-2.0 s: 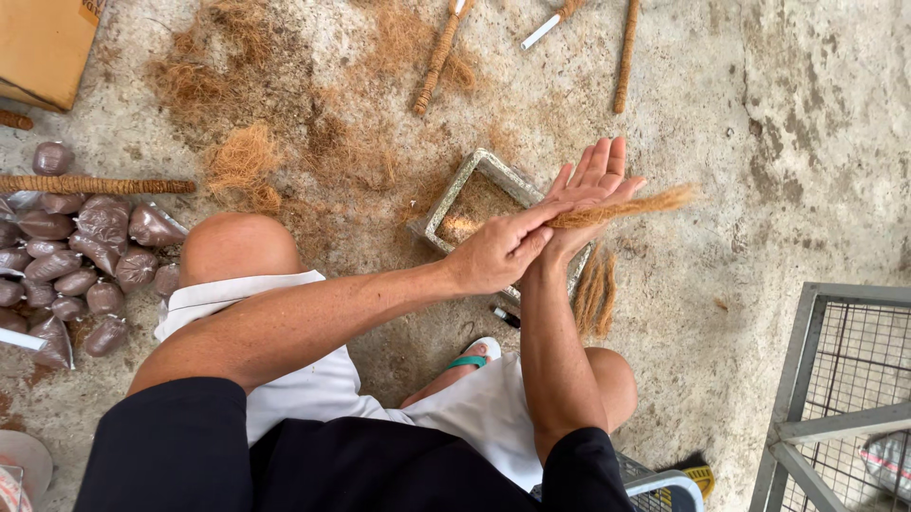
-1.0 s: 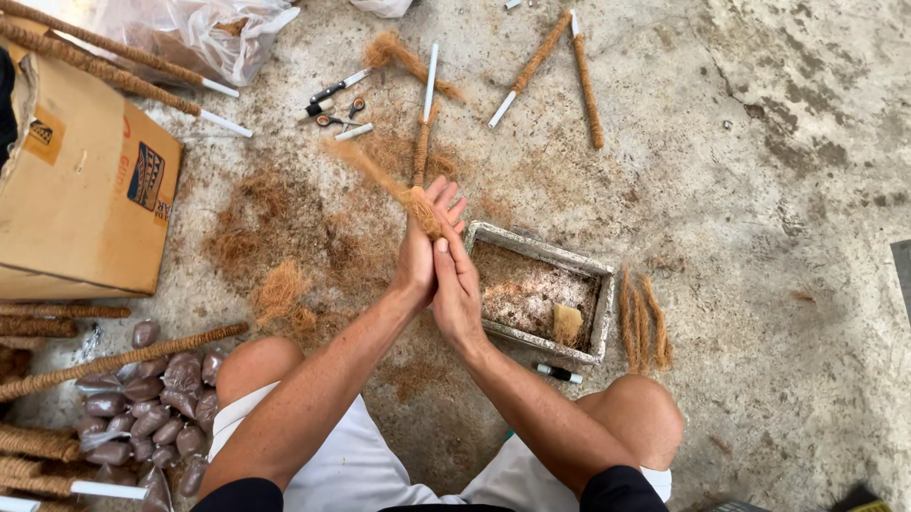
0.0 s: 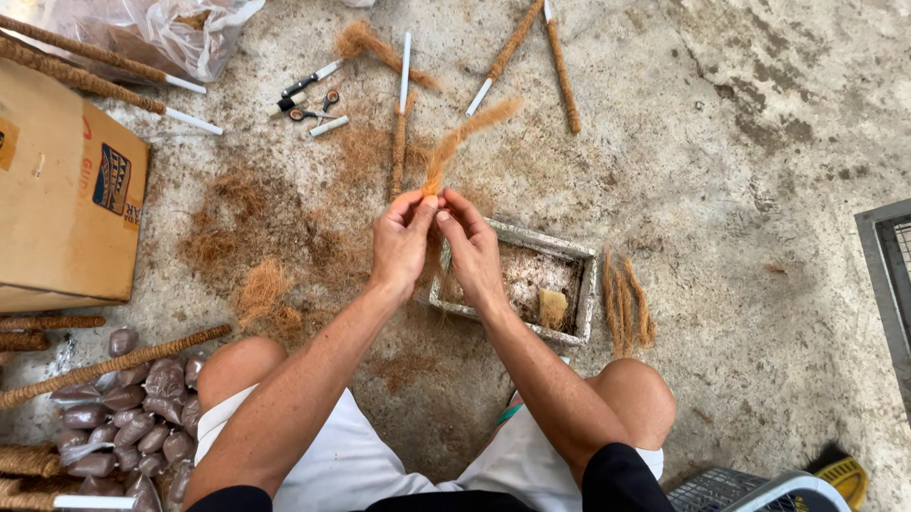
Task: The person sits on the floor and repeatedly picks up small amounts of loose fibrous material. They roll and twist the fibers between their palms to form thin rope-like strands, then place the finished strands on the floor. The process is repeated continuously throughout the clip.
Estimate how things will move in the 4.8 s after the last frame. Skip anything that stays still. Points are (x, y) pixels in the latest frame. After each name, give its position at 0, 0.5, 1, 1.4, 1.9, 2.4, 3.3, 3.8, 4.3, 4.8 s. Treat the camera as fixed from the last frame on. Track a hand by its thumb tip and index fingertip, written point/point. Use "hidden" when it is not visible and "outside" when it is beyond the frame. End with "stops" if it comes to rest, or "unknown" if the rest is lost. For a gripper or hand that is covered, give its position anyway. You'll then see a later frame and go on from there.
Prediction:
twisted coir strand: (453, 142) (462, 151) (636, 201) (617, 258) stops
bunch of coir fibers: (260, 290) (260, 290) (260, 290) (260, 290) (260, 290) (260, 290) (356, 225) (429, 174) (469, 191) (477, 178)
left hand: (432, 203)/(437, 192) (442, 215)/(446, 195) (444, 222)/(441, 203) (420, 202)/(416, 188) (334, 175)/(334, 172) (211, 175)/(219, 177) (262, 132)/(260, 122) (438, 191)/(430, 163) (443, 188)/(444, 176) (415, 173)/(412, 166)
right hand: (448, 215)/(450, 190) (443, 230)/(449, 201) (629, 221)/(631, 208) (706, 233)/(730, 220) (502, 196)/(500, 194) (329, 325)/(330, 313) (313, 229)/(313, 222) (464, 191)/(466, 173) (496, 193)/(492, 189) (525, 178)/(520, 180)

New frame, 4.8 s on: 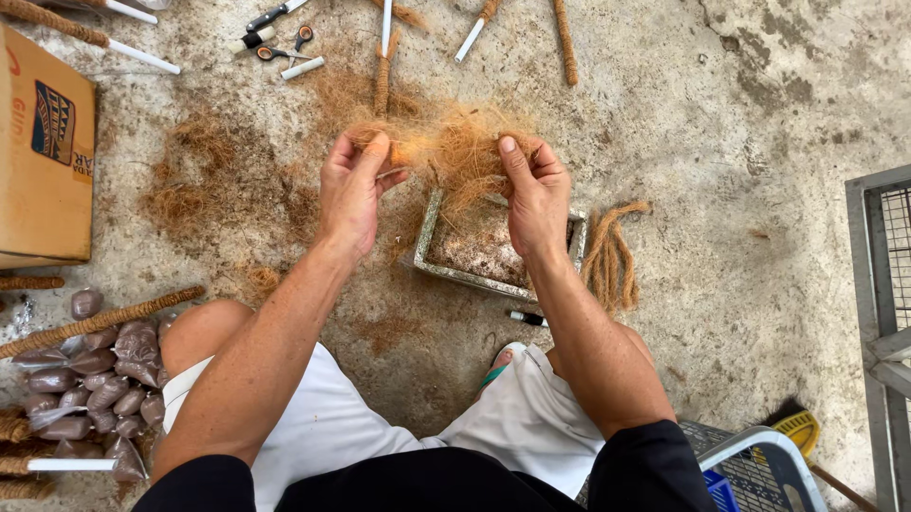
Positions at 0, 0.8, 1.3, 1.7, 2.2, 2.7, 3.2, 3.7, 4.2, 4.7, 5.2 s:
bunch of coir fibers: (448, 148) (441, 161) (433, 156) (433, 155) (423, 147) (425, 144) (420, 135) (414, 147) (406, 148) (397, 145) (401, 153)
left hand: (386, 141)/(384, 133) (403, 147)/(402, 142) (384, 138)/(387, 141) (435, 176)/(420, 151) (408, 154)/(372, 141) (404, 149)/(399, 129) (387, 138)/(374, 113) (394, 150)/(382, 122) (375, 136)/(362, 110) (360, 127)/(349, 104) (382, 140)/(374, 120)
right hand: (505, 147)/(500, 149) (490, 153)/(492, 147) (481, 160)/(504, 130) (459, 183)/(481, 136) (490, 156)/(516, 114) (512, 146)/(537, 100) (524, 141)/(539, 102) (475, 184)/(510, 93) (470, 182)/(476, 165) (482, 181)/(499, 181) (464, 206)/(482, 134)

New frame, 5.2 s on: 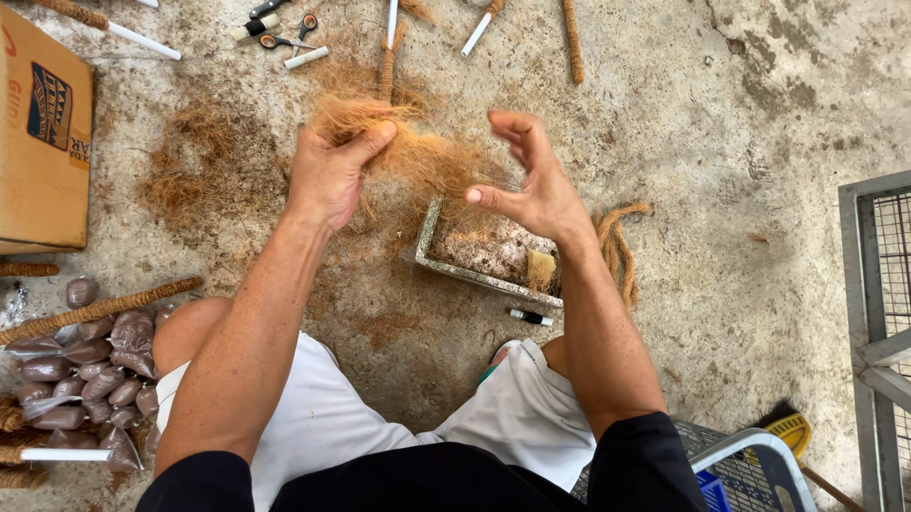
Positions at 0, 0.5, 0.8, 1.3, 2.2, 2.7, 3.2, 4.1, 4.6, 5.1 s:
bunch of coir fibers: (408, 145) (405, 151) (459, 167) (515, 129) (401, 141) (384, 145) (417, 150) (394, 165) (437, 183) (447, 164)
loose coir tuft: hidden hidden (326, 113) (377, 167) (374, 215) stops
left hand: (387, 131)/(379, 110) (393, 135)/(386, 114) (342, 111)/(337, 97) (372, 194)/(362, 150) (354, 107)/(363, 107) (322, 98)/(332, 97) (389, 125)/(373, 106) (370, 112)/(365, 89) (433, 148)/(446, 119) (459, 193)/(450, 125)
right hand: (468, 200)/(488, 128) (457, 195)/(455, 184) (487, 183)/(483, 180) (527, 138)/(527, 120) (448, 191)/(450, 184) (440, 207)/(444, 172) (442, 189)/(447, 180) (423, 228)/(433, 216) (447, 176)/(458, 138) (459, 176)/(471, 130)

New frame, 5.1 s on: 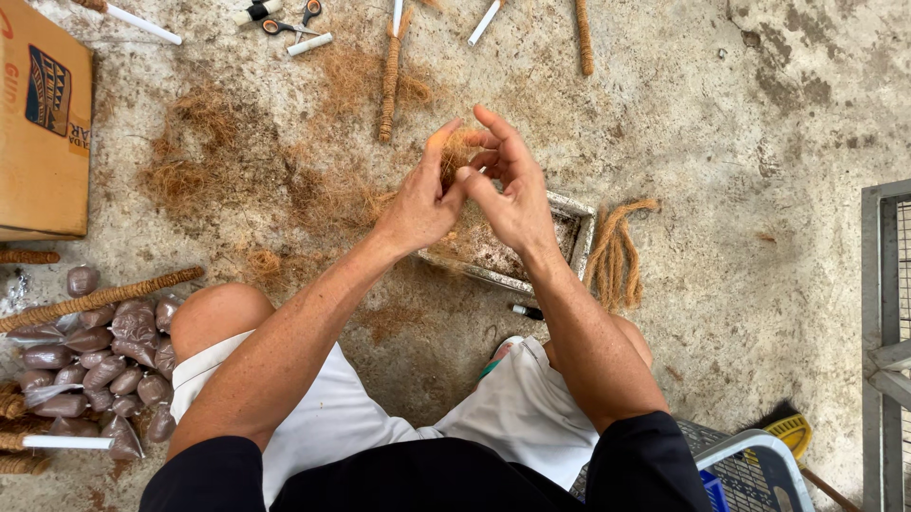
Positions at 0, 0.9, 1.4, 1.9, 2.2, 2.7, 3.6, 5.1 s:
bunch of coir fibers: (453, 156) (484, 152) (480, 156) (440, 190) (441, 184) (470, 193) (526, 210) (527, 187)
left hand: (464, 186)/(456, 117) (469, 184)/(466, 182) (464, 206)/(467, 153) (405, 126)/(442, 109) (407, 123)/(443, 112) (446, 153)/(454, 106) (520, 228)/(530, 180) (502, 226)/(509, 155)
right hand: (465, 170)/(478, 122) (526, 127)/(524, 108) (504, 142)/(506, 131) (436, 185)/(424, 174) (447, 199)/(437, 168) (486, 195)/(465, 160) (601, 154)/(605, 99) (565, 152)/(549, 98)

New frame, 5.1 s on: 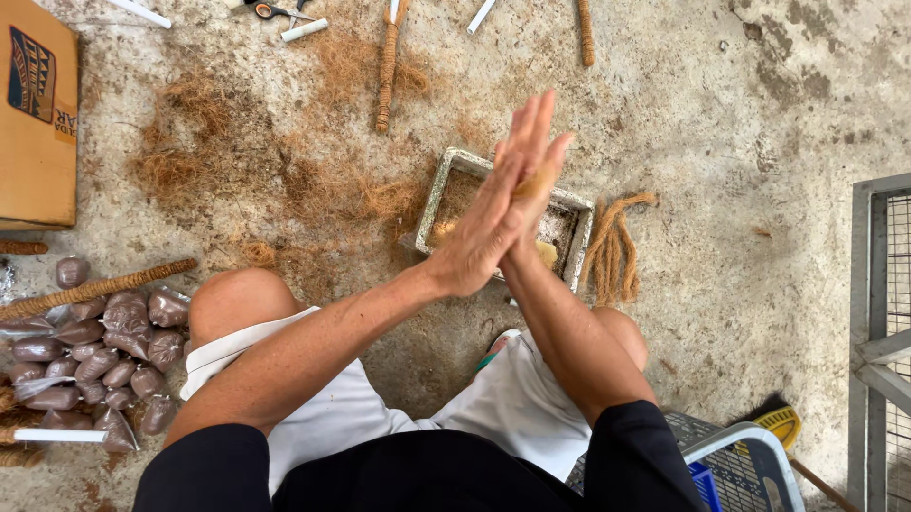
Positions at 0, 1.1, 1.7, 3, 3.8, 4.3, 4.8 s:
bunch of coir fibers: (532, 183) (462, 115) (416, 123) (451, 171) (542, 199) (462, 91) (523, 152)
left hand: (509, 221)/(516, 151) (447, 118)/(459, 102) (401, 87)/(424, 78) (425, 104)/(441, 65) (523, 221)/(535, 175) (464, 130)/(473, 108) (417, 97)/(438, 76)
right hand: (572, 149)/(556, 94) (458, 156)/(456, 134) (433, 179)/(429, 172) (458, 176)/(443, 150) (606, 147)/(593, 90) (479, 151)/(479, 120) (470, 167)/(454, 156)

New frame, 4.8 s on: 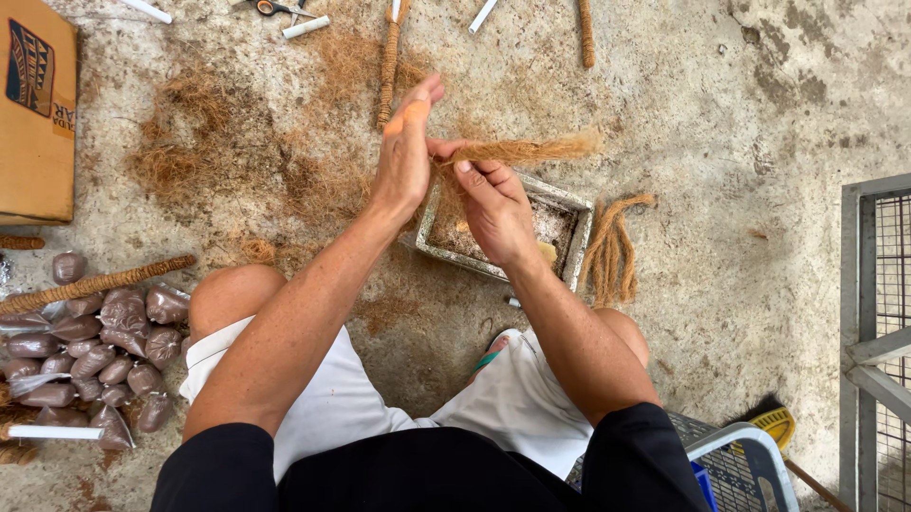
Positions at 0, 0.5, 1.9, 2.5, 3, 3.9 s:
bunch of coir fibers: (520, 149) (518, 159) (448, 89) (416, 83) (488, 229) (568, 173)
left hand: (413, 96)/(434, 75) (458, 136)/(460, 90) (486, 162)/(498, 149) (415, 113)/(437, 87) (469, 148)/(463, 108) (514, 198)/(521, 177)
right hand: (467, 165)/(451, 154) (496, 179)/(463, 150) (531, 122)/(520, 102) (463, 158)/(456, 146) (500, 172)/(470, 140) (570, 125)/(541, 107)

